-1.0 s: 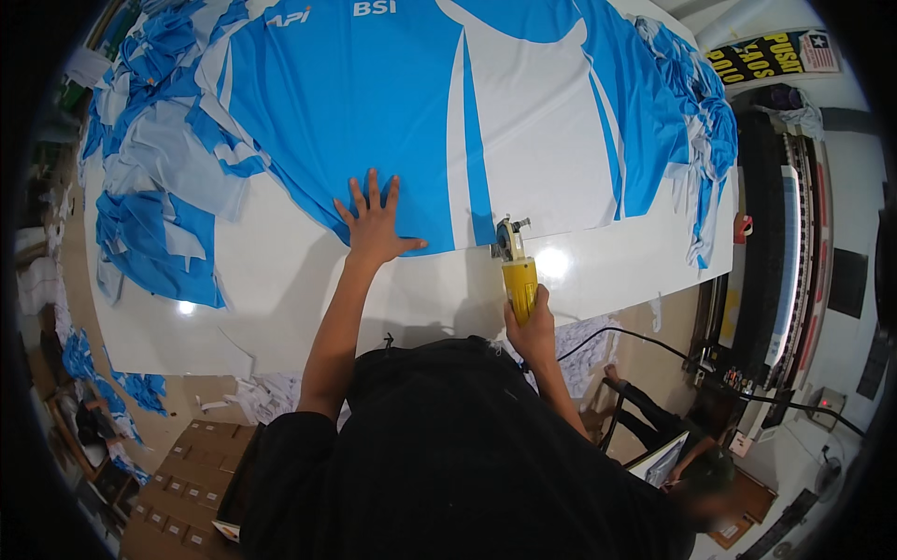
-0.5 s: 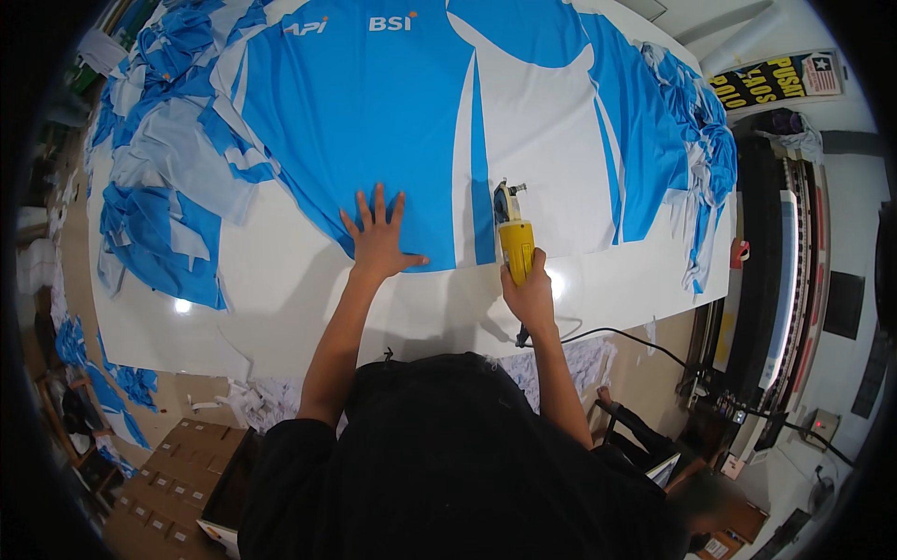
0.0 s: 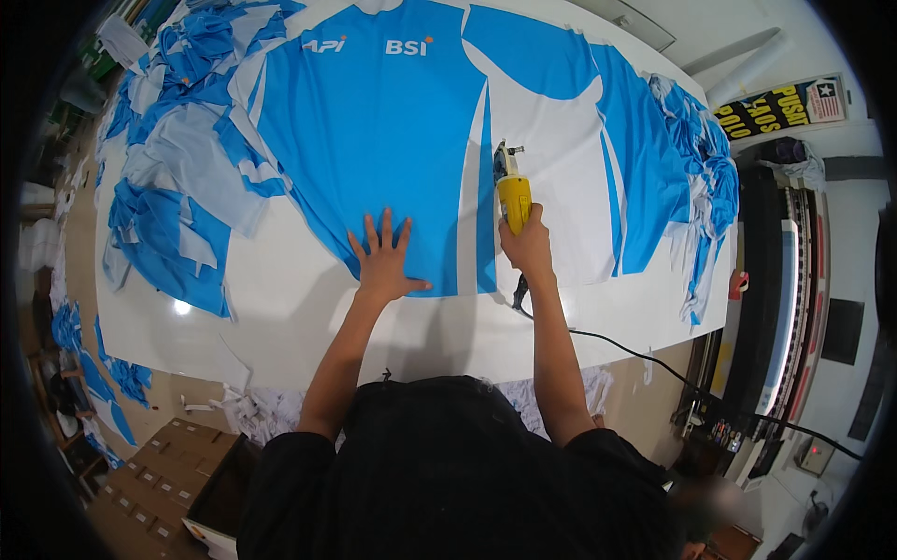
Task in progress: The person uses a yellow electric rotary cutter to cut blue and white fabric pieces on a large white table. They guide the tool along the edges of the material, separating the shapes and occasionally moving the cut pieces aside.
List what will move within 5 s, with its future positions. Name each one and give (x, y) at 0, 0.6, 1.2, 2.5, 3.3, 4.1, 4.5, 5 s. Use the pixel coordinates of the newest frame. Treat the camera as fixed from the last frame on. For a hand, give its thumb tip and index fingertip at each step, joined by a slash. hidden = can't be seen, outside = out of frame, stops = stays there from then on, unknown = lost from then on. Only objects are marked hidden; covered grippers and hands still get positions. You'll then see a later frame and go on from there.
yellow electric rotary cutter: (513, 193) (509, 113) (519, 97) (504, 70) (485, 36) (503, 12) (603, 170) (527, 350)
blue jersey front panel with API and BSI logos: (381, 147) (381, 147) (381, 147) (381, 147) (381, 147) (365, 159) (343, 184) (337, 231)
blue and white fabric sheet with sleeve print: (568, 140) (568, 140) (568, 140) (568, 140) (568, 140) (568, 140) (619, 149) (609, 229)
right hand: (504, 221)/(526, 212) (500, 136)/(525, 130) (523, 120)/(538, 101) (512, 93)/(525, 74) (478, 54)/(504, 48) (498, 22)/(520, 25) (599, 187)/(611, 184) (527, 378)/(548, 358)

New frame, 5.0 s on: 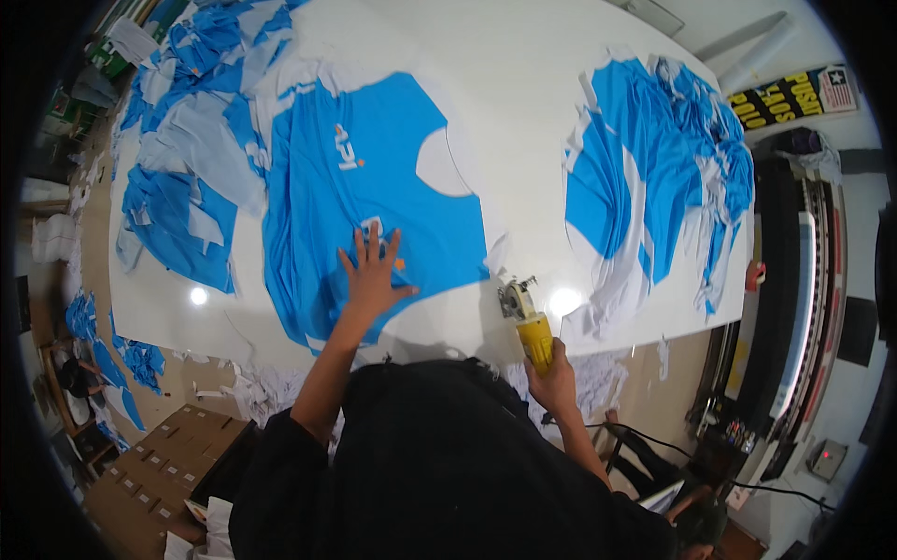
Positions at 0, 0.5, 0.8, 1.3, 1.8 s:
yellow electric rotary cutter: (531, 330) (512, 328) (513, 316) (508, 259) (513, 232)
left hand: (413, 294)/(395, 232) (415, 297)/(397, 236) (416, 298)/(399, 235) (417, 299)/(400, 236) (396, 316)/(380, 245)
right hand: (530, 360)/(553, 339) (504, 359)/(529, 340) (503, 347)/(528, 331) (501, 288)/(527, 270) (512, 267)/(534, 243)

